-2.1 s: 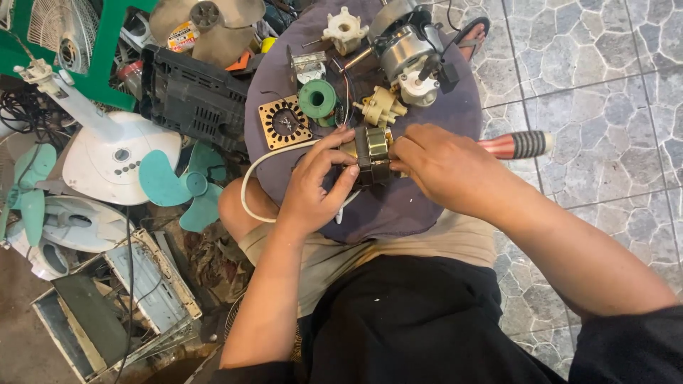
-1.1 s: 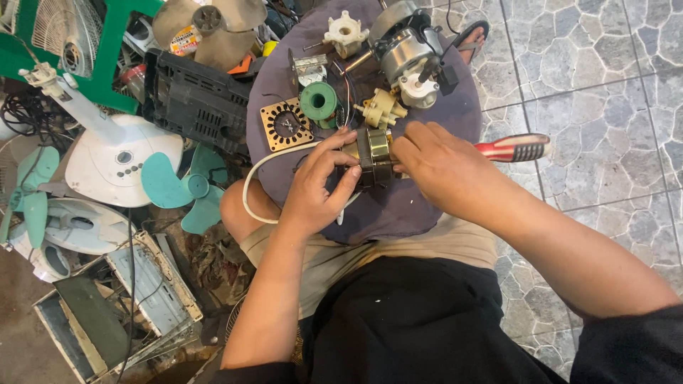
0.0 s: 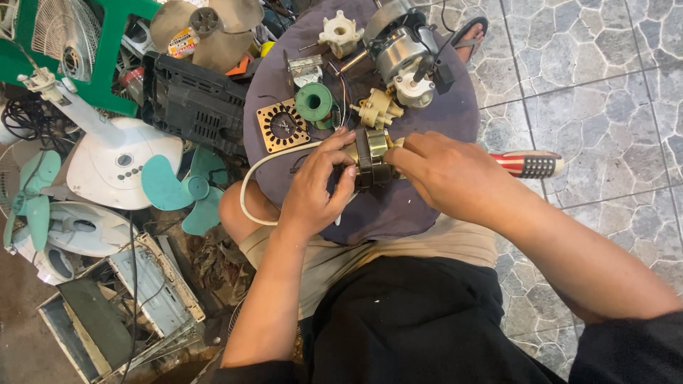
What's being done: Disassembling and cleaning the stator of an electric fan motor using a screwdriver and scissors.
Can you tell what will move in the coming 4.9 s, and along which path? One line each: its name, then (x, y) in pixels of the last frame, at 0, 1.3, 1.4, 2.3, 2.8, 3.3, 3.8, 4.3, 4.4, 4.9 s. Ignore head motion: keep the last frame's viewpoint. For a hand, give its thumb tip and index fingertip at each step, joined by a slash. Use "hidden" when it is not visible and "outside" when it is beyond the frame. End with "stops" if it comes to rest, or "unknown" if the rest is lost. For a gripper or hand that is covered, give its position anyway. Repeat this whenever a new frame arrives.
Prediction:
flag-pattern screwdriver: (512, 164) (520, 178) (519, 174) hidden hidden hidden (401, 140) stops
brass fan motor with cord: (370, 158) (368, 148) (369, 150) (357, 167) stops
small metal bolt: hidden hidden (373, 164) (353, 186) (343, 197) (306, 173) (334, 180) (342, 182) stops
left hand: (354, 167)/(353, 162) (372, 167)/(381, 162) (362, 170)/(368, 160) (384, 219)/(392, 207) (339, 200)/(342, 195) (301, 173)/(304, 166) (324, 176)/(326, 169) (336, 189)/(328, 175) (335, 189)/(331, 178) (337, 189)/(337, 179)
right hand: (400, 165)/(404, 163) (408, 162)/(403, 161) (407, 156)/(400, 153) (374, 102)/(364, 83) (354, 130)/(335, 120) (356, 131)/(342, 112) (340, 189)/(334, 176) (356, 186)/(348, 181) stops

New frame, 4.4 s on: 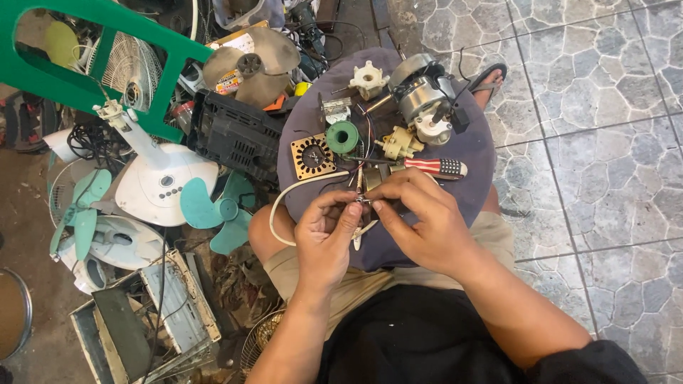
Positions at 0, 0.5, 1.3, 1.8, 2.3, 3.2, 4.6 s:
small metal bolt: (364, 199) (365, 201) (373, 218) stops
left hand: (357, 206)/(353, 196) (358, 206)/(359, 197) (371, 224)/(370, 217) (368, 222)/(367, 217) (361, 221)/(361, 214) (359, 224)/(359, 217) (373, 224)/(369, 207)
right hand: (379, 200)/(371, 197) (379, 201)/(371, 197) (384, 219)/(377, 208) (380, 220)/(375, 212) (379, 228)/(370, 214) (371, 230)/(368, 215) (377, 222)/(372, 220)

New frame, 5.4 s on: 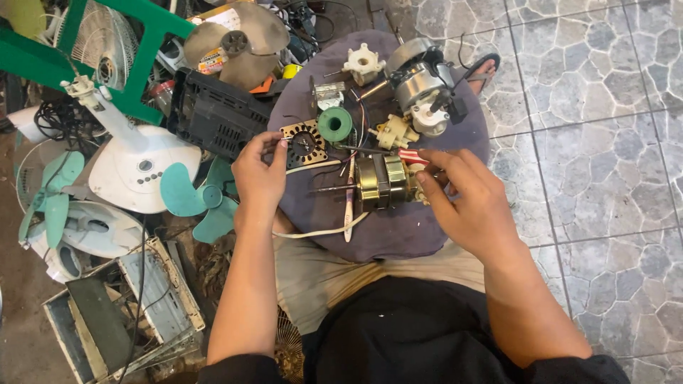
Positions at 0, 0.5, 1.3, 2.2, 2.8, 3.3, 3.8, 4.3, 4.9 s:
flag-pattern screwdriver: (411, 156) (411, 156) (424, 155) (428, 172) (426, 175) (426, 176) (428, 178) (405, 195) (404, 198)
brass fan motor with cord: (381, 181) (381, 181) (377, 188) (380, 193) (380, 188) (374, 188) (371, 185) (368, 189) (367, 190)
left hand: (280, 144)/(281, 135) (356, 191)/(341, 167) (381, 219)/(355, 173) (377, 225)/(353, 169) (368, 212)/(359, 168) (390, 219)/(354, 170) (369, 195)/(352, 172) (290, 156)/(292, 153) (291, 147)/(302, 138)
right hand: (422, 173)/(421, 155) (445, 166)/(433, 154) (442, 172)/(435, 146) (415, 201)/(419, 166) (415, 199)/(416, 163) (422, 194)/(422, 167) (429, 192)/(426, 169) (388, 211)/(389, 170) (386, 211)/(390, 172)

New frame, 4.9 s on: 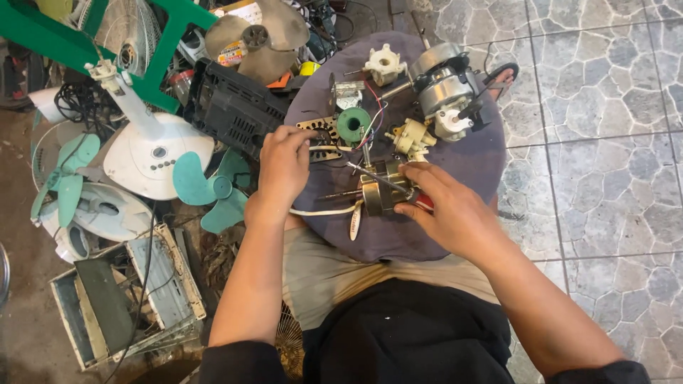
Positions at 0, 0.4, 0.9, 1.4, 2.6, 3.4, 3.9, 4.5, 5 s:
flag-pattern screwdriver: (419, 198) (419, 190) (438, 179) (435, 180) (431, 176) (428, 177) (519, 172) (521, 169) (519, 184)
left hand: (305, 141)/(317, 134) (402, 195)/(387, 156) (390, 191)/(376, 173) (386, 196)/(375, 172) (379, 191)/(375, 176) (375, 189)/(374, 175) (369, 182)/(369, 176) stops
right hand: (398, 211)/(404, 173) (400, 206)/(402, 166) (439, 193)/(430, 176) (445, 182)/(446, 182) (437, 181)/(431, 174) (421, 185)/(431, 179) (423, 180)/(436, 185) (422, 181)/(431, 172) (412, 189)/(422, 176)

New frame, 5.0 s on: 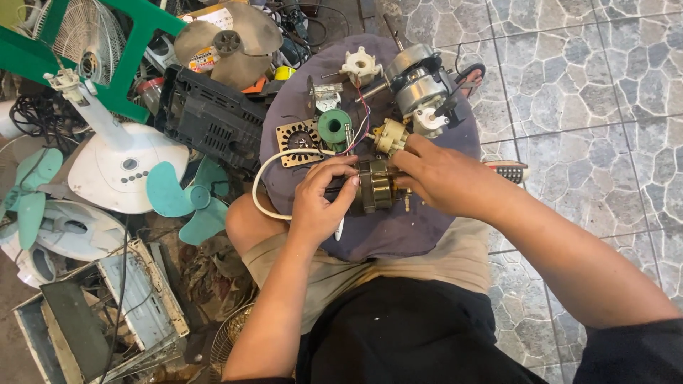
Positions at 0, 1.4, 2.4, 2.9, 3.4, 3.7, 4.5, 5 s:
flag-pattern screwdriver: (499, 171) (506, 171) (404, 120) (437, 143) stops
right hand: (398, 182)/(406, 169) (405, 175)/(403, 163) (383, 170)/(384, 163) (380, 175)/(378, 168) (382, 175)/(380, 169) (381, 178)/(384, 173) (379, 180)/(382, 173) (389, 175)/(386, 172)

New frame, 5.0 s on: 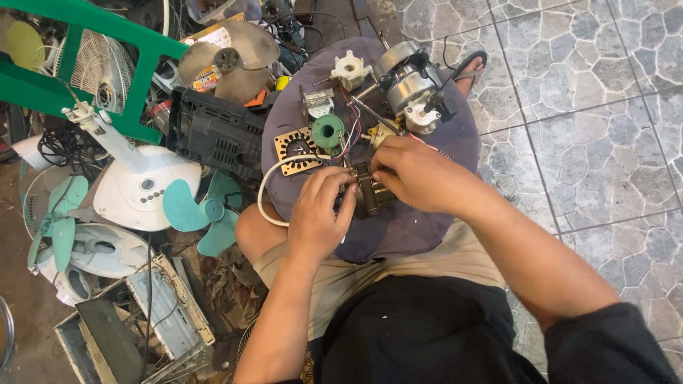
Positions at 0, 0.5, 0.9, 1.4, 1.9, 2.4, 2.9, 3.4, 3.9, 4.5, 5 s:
small metal bolt: (356, 179) (341, 194) (369, 207) (377, 218) (373, 238) (376, 240) (369, 236) (374, 238) (371, 239) (370, 236) (368, 223)
left hand: (355, 187)/(354, 180) (338, 198)/(335, 193) (365, 208)/(360, 202) (372, 221)/(367, 217) (372, 247)/(366, 234) (371, 252)/(367, 240) (365, 238)/(365, 233) (367, 239)/(368, 236) (363, 239)/(367, 237) (364, 238)/(366, 235) (359, 213)/(351, 198)
right hand: (380, 177)/(378, 173) (393, 182)/(394, 173) (386, 211)/(381, 208) (388, 222)/(385, 220) (388, 252)/(381, 240) (386, 239)/(377, 228) (379, 233)/(374, 229) (380, 243)/(375, 237) (379, 241)/(374, 240) (378, 242)/(373, 235) (380, 226)/(375, 220)

